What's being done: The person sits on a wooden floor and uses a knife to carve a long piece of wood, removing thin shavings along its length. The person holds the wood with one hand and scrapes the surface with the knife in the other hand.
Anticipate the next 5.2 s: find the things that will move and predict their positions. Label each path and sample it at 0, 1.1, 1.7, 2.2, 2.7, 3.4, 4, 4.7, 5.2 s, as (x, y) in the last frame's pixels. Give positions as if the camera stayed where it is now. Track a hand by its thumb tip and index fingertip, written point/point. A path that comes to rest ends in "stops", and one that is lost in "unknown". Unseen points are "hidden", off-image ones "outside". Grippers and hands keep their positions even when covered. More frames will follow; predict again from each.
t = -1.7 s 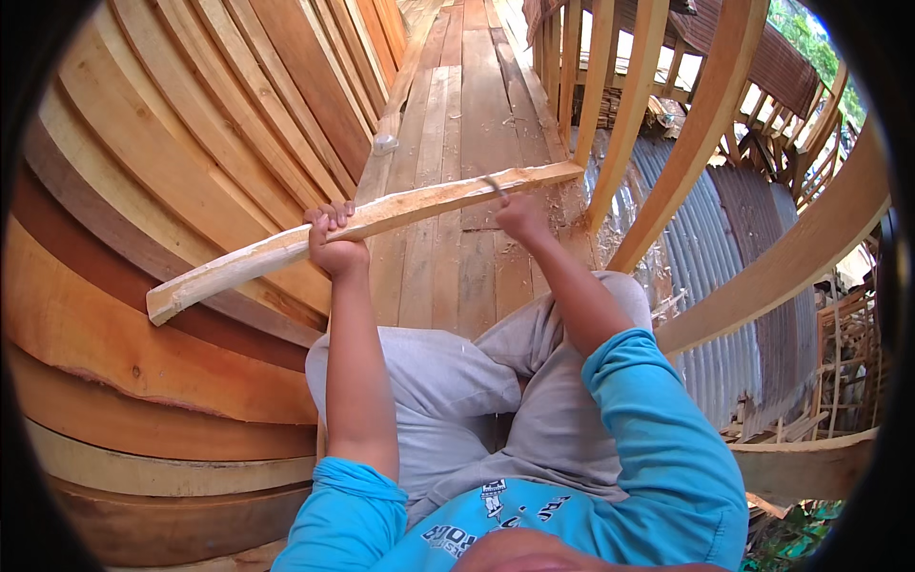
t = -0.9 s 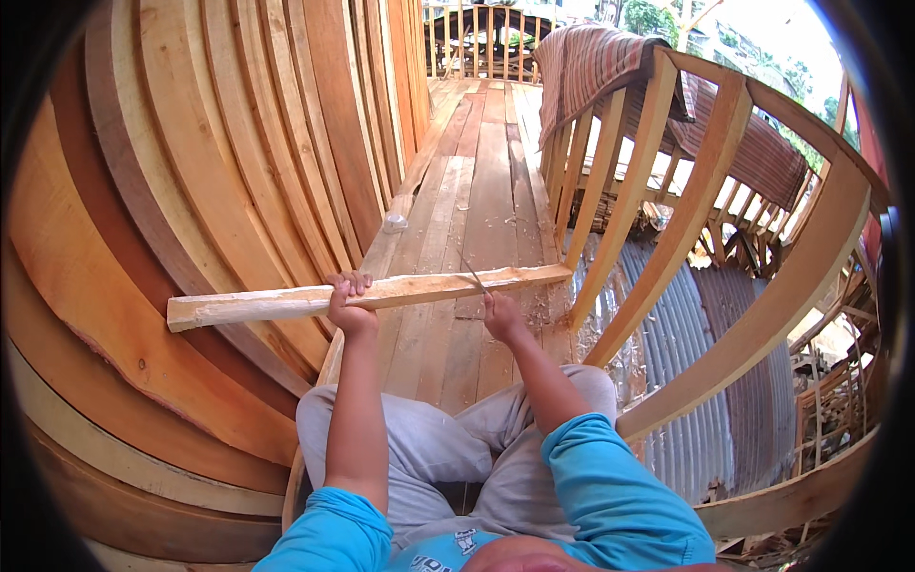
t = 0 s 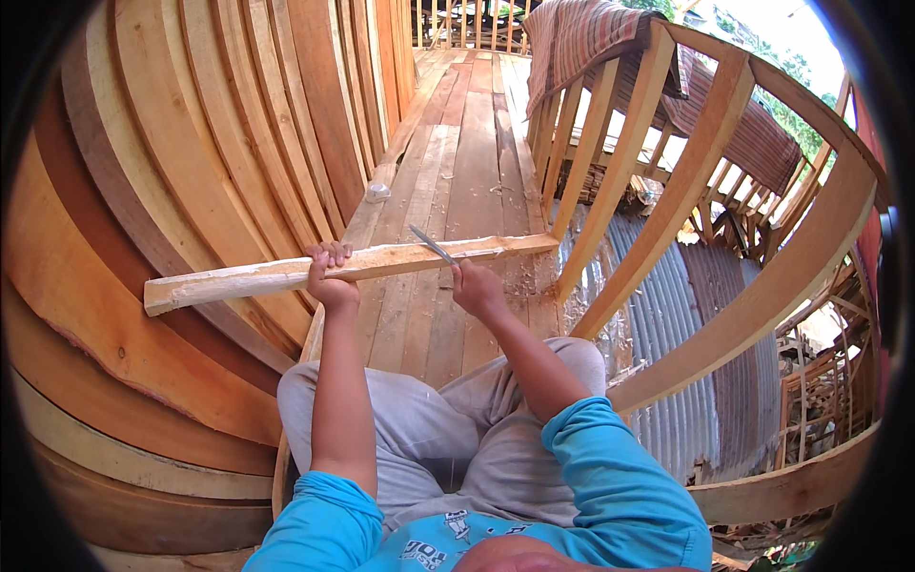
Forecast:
knife with dark handle: (440, 252) (502, 246) (447, 256) (432, 250) (440, 252) (421, 254) (436, 252) (441, 249) (511, 255)
right hand: (464, 263)/(471, 275) (499, 255)/(499, 271) (457, 269)/(464, 278) (448, 268)/(454, 278) (454, 269)/(463, 275) (437, 268)/(444, 281) (458, 268)/(465, 274) (453, 265)/(460, 275) (499, 273)/(504, 278)

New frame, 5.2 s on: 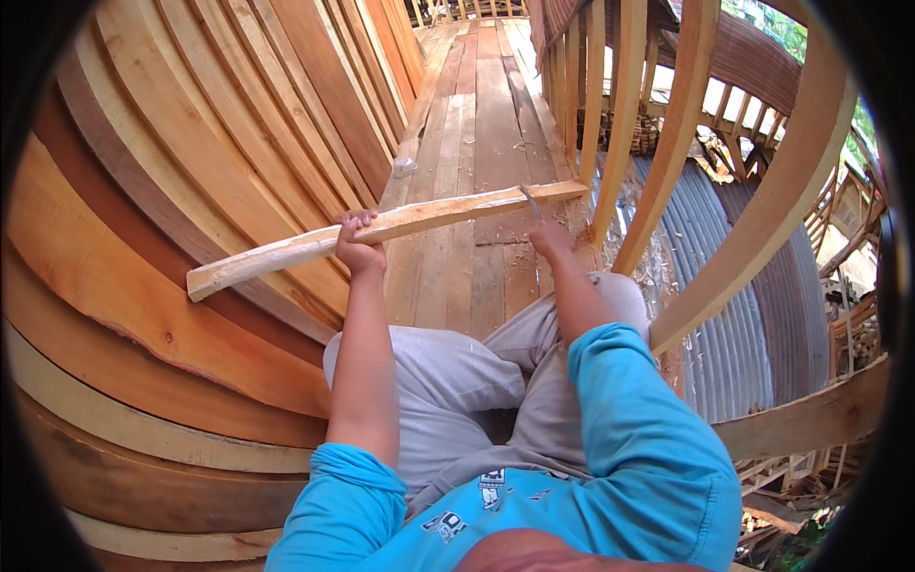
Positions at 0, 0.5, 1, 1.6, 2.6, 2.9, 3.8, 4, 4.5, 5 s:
knife with dark handle: (533, 204) (467, 212) (475, 217) (475, 198) (507, 212) (502, 205) (489, 207) (494, 207) (499, 200) (558, 258)
left hand: (360, 221)/(351, 225) (358, 221)/(350, 225) (359, 222)/(349, 224) (358, 223)/(351, 229) (359, 231)/(348, 227) (399, 244)/(389, 213) (485, 341)/(481, 351) (495, 300)/(497, 304) (498, 301)/(501, 299) (467, 303)/(463, 295)
right hand: (525, 223)/(531, 229) (483, 226)/(491, 234) (489, 231)/(495, 235) (495, 206)/(500, 220) (531, 209)/(531, 229) (526, 211)/(525, 231) (519, 207)/(523, 226) (521, 208)/(525, 225) (521, 198)/(525, 220) (582, 251)/(589, 256)

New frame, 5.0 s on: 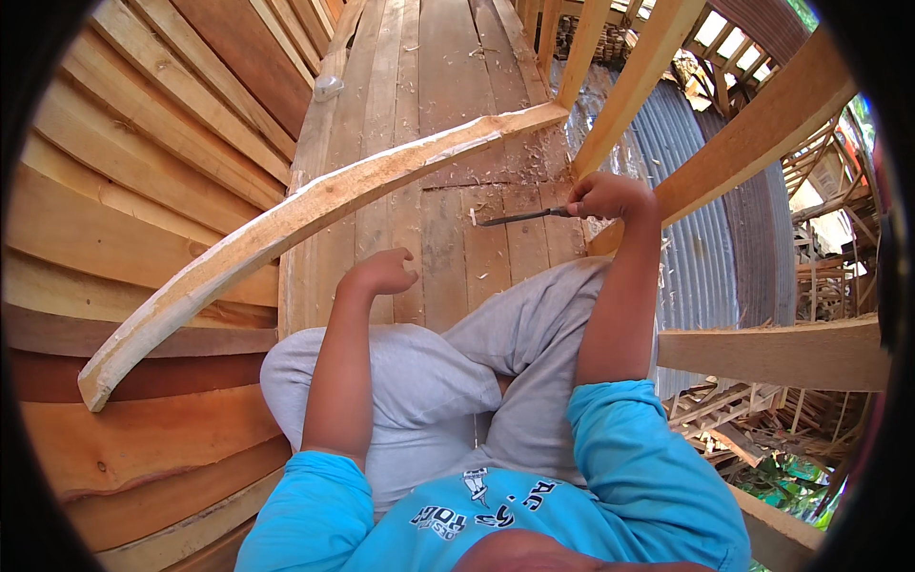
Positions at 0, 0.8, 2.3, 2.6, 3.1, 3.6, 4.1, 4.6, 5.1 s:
knife with dark handle: (529, 216) (504, 217) (482, 212) (479, 193) (471, 187) (534, 200) (502, 185) (581, 156) (522, 165)
left hand: (412, 278)/(406, 262) (403, 273)/(394, 248) (402, 268)/(391, 241) (403, 270)/(391, 243) (404, 275)/(390, 247) (401, 273)/(391, 245) (400, 267)/(388, 241) (407, 273)/(395, 244) (389, 262)/(376, 235)
right hand: (563, 210)/(570, 215) (540, 211)/(542, 210) (511, 222)/(513, 218) (493, 195)/(499, 198) (488, 192)/(496, 194) (562, 202)/(565, 205) (531, 206)/(535, 205) (556, 185)/(561, 183) (522, 206)/(525, 206)

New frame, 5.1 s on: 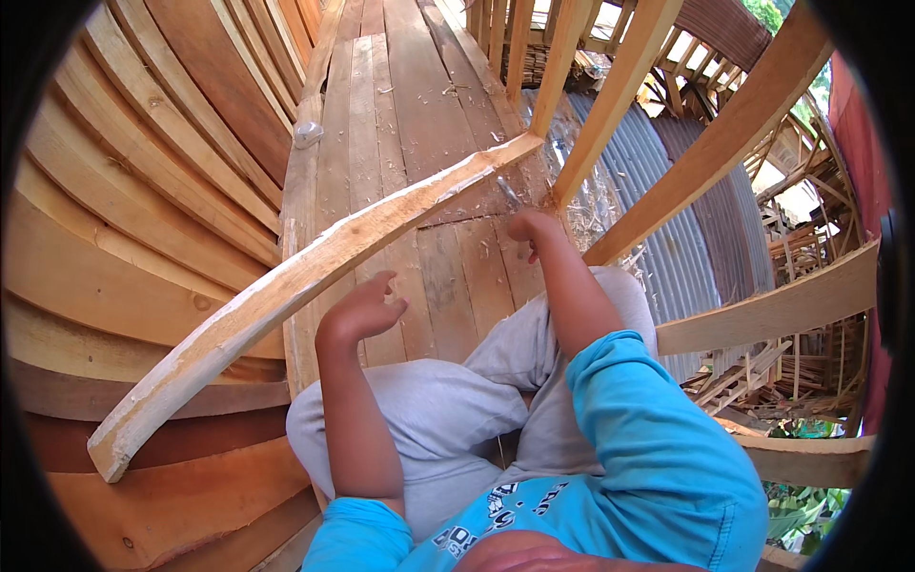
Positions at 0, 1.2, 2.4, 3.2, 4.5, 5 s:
long pale piece of wood: (323, 260) (342, 226) (352, 224) (335, 232) (327, 246) (318, 255)
knife with dark handle: (509, 194) (492, 157) (496, 143) (478, 141) (398, 193) (403, 198)
left hand: (405, 299)/(385, 274) (236, 302)/(228, 296) (228, 332)/(203, 325) (252, 287)/(237, 293) (255, 294)/(252, 292) (260, 288)/(256, 288)
right hand: (514, 233)/(515, 234) (501, 176)/(495, 194) (460, 160)/(481, 177) (464, 165)/(471, 179) (442, 191)/(445, 214) (434, 194)/(442, 207)

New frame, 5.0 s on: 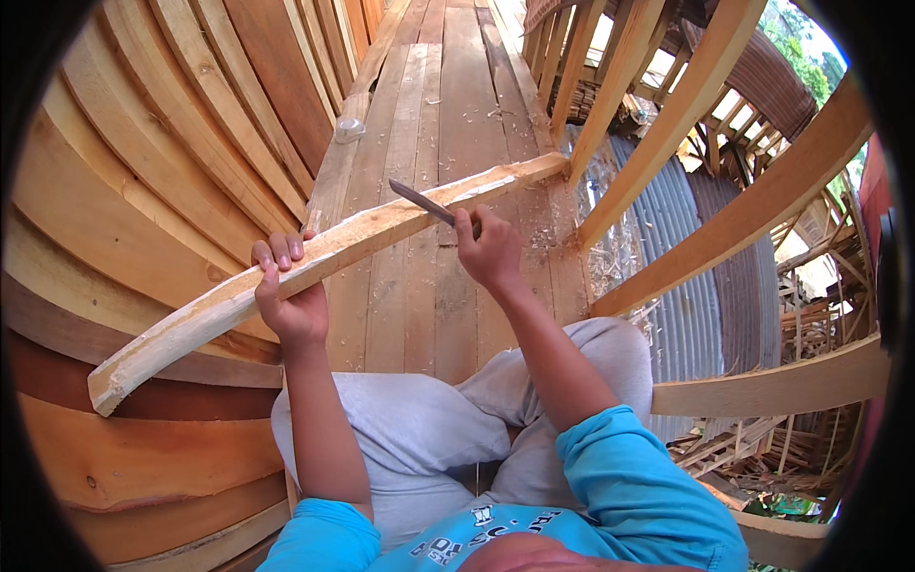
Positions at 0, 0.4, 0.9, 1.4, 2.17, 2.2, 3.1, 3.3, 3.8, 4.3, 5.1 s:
long pale piece of wood: (337, 246) (336, 244) (350, 238) (367, 233) (369, 238) (368, 236) (364, 239) (367, 239) (375, 228) (364, 230) (363, 227)
knife with dark handle: (432, 207) (456, 214) (414, 211) (418, 213) (456, 188) (452, 185) (457, 192) (449, 190) (454, 188) (436, 188) (447, 184)
left hand: (273, 265)/(269, 265) (289, 258)/(281, 257) (282, 271)/(275, 270) (292, 271)/(285, 271) (286, 277)/(279, 276) (285, 278)/(278, 278) (275, 285)/(267, 282) (271, 286)/(264, 281) (259, 273)/(252, 274) (245, 275)/(248, 268) (274, 248)/(258, 253)
right hand: (463, 209)/(468, 223) (480, 234)/(486, 235) (455, 218)/(458, 246) (467, 210)/(472, 241) (492, 195)/(489, 225) (486, 199)/(485, 229) (491, 200)/(489, 228) (488, 195)/(486, 227) (488, 194)/(489, 222) (464, 214)/(472, 238) (462, 213)/(471, 231)

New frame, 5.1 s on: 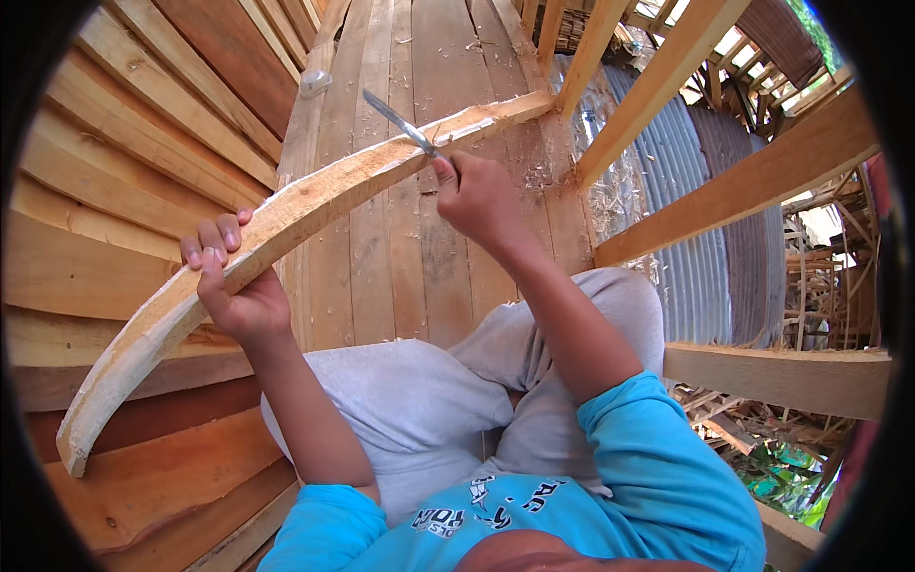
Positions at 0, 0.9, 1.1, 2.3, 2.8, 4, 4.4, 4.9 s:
knife with dark handle: (413, 133) (416, 134) (455, 115) (435, 123) (423, 126) (496, 133) (445, 120) (458, 113)
right hand: (434, 165)/(447, 183) (453, 149)/(455, 156) (473, 128)/(473, 139) (461, 137)/(464, 163) (441, 140)/(457, 168) (485, 104)/(508, 148) (464, 144)/(472, 150) (459, 147)/(481, 143)

